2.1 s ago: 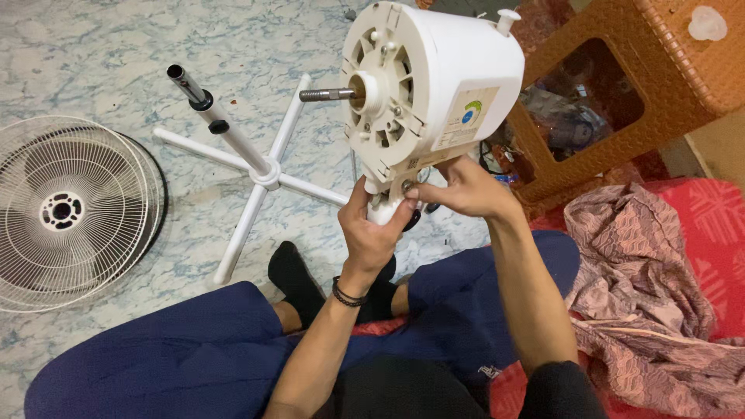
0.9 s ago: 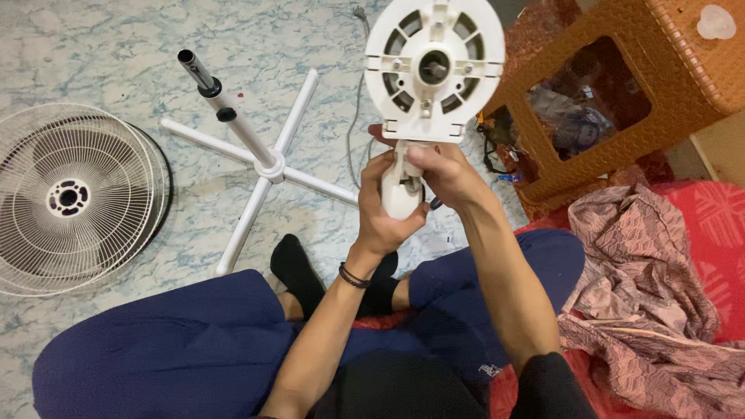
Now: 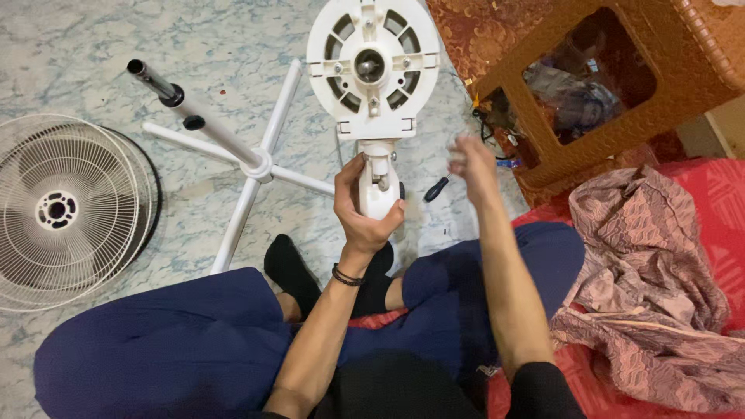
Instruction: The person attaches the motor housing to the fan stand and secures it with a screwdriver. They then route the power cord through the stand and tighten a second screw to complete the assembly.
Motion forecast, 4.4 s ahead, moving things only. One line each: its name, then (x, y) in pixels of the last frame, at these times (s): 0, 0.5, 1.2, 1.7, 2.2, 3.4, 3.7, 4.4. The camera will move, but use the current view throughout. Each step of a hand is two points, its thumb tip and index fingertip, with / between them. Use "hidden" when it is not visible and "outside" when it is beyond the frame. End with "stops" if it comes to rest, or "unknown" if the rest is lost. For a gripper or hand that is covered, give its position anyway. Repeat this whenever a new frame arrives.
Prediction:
white fan motor housing: (372, 93) (379, 89) (442, 94) (450, 95) (434, 89) (331, 95) (322, 91) (333, 92)
black-handled screwdriver: (439, 186) (448, 181) (465, 176) (482, 164) (575, 152) (431, 232) (421, 235) (423, 239)
left hand: (400, 200)/(363, 158) (410, 186)/(373, 148) (454, 180)/(427, 144) (457, 179)/(436, 146) (450, 188)/(422, 147) (371, 219)/(330, 168) stops
right hand: (462, 136)/(455, 138) (428, 190)/(453, 191) (433, 184)/(454, 189) (461, 182)/(462, 183) (539, 178)/(538, 157) (466, 177)/(461, 153) (460, 178)/(455, 154) (464, 177)/(461, 154)

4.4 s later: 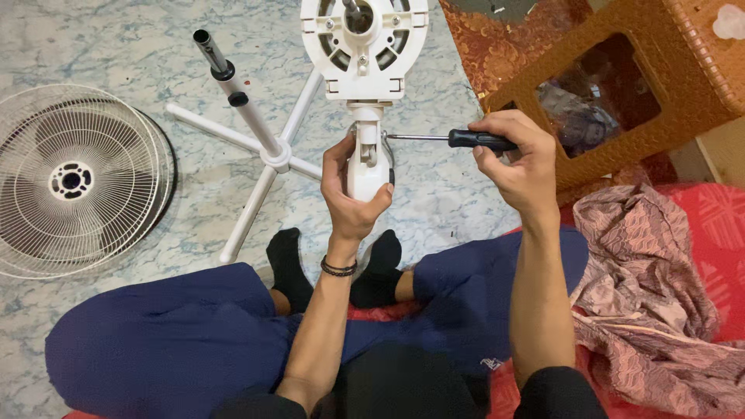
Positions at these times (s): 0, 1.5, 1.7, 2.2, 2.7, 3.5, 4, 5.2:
white fan motor housing: (364, 63) (379, 65) (376, 65) (383, 66) (378, 63) (380, 63) (382, 61) (375, 59)
right hand: (476, 149)/(475, 127) (486, 123)/(476, 147) (481, 153)/(483, 140) (478, 124)/(477, 145) (481, 134)/(475, 145) (475, 128)/(473, 150) (464, 143)/(469, 148) (457, 150)/(462, 131)

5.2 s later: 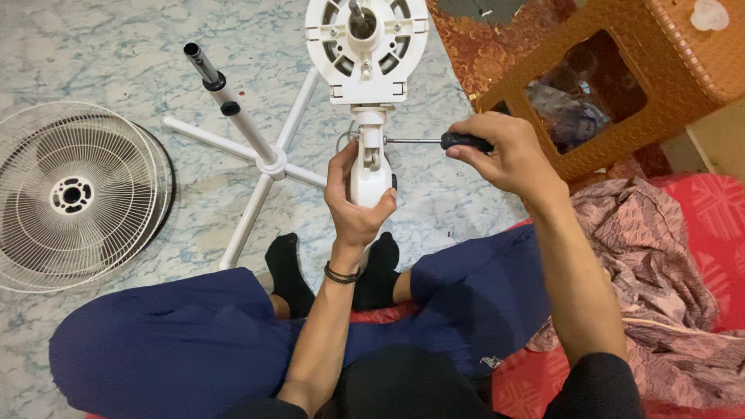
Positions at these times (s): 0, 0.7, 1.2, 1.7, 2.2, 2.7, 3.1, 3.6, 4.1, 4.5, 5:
right hand: (449, 153)/(453, 134) (450, 155)/(456, 139) (450, 164)/(455, 145) (448, 159)/(453, 162) (450, 155)/(447, 158) (447, 158)/(451, 135) (449, 165)/(449, 159) (448, 156)/(451, 142) (450, 167)/(454, 151) (445, 159)/(445, 165) (445, 161)/(446, 149)

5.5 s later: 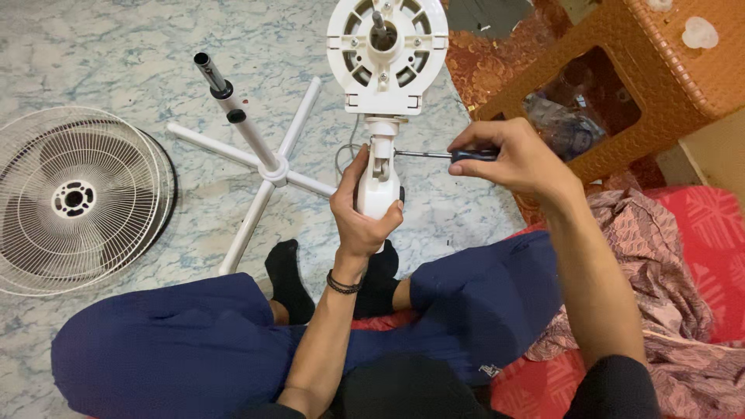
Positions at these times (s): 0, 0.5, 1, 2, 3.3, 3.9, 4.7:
white fan motor housing: (385, 79) (389, 80) (388, 80) (388, 113) (394, 98) (413, 76) (366, 36)
black-handled screwdriver: (454, 155) (450, 161) (450, 161) (413, 187) (401, 216) stops
left hand: (398, 202)/(363, 145) (400, 206)/(368, 146) (400, 205)/(368, 148) (374, 195)/(364, 156) (365, 193)/(362, 148) (347, 177)/(330, 120) (302, 126)/(311, 97)
right hand: (453, 169)/(453, 150) (449, 167)/(444, 160) (450, 162)/(447, 174) (409, 195)/(416, 185) (389, 136)/(362, 135) (374, 126)/(372, 115) (323, 105)/(329, 72)

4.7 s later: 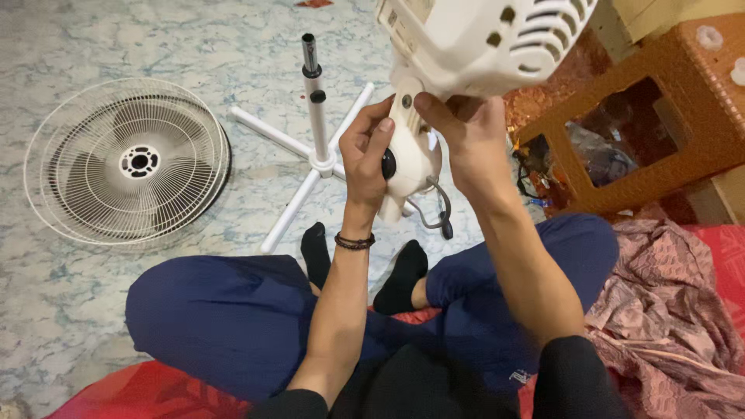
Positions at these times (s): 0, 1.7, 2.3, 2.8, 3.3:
white fan motor housing: (466, 52) hidden outside outside outside
left hand: (388, 122)/(398, 101) (271, 40)/(274, 5) (305, 25)/outside (301, 30)/(310, 6) (302, 24)/(311, 3)

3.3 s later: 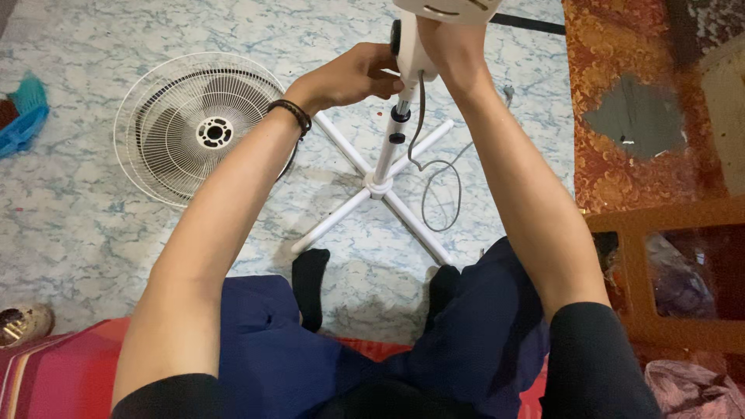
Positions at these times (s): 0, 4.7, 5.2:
white fan motor housing: (417, 29) (413, 75) (413, 74)
left hand: (399, 86)/(414, 68) (397, 67)/(401, 78) (405, 68)/(412, 70)

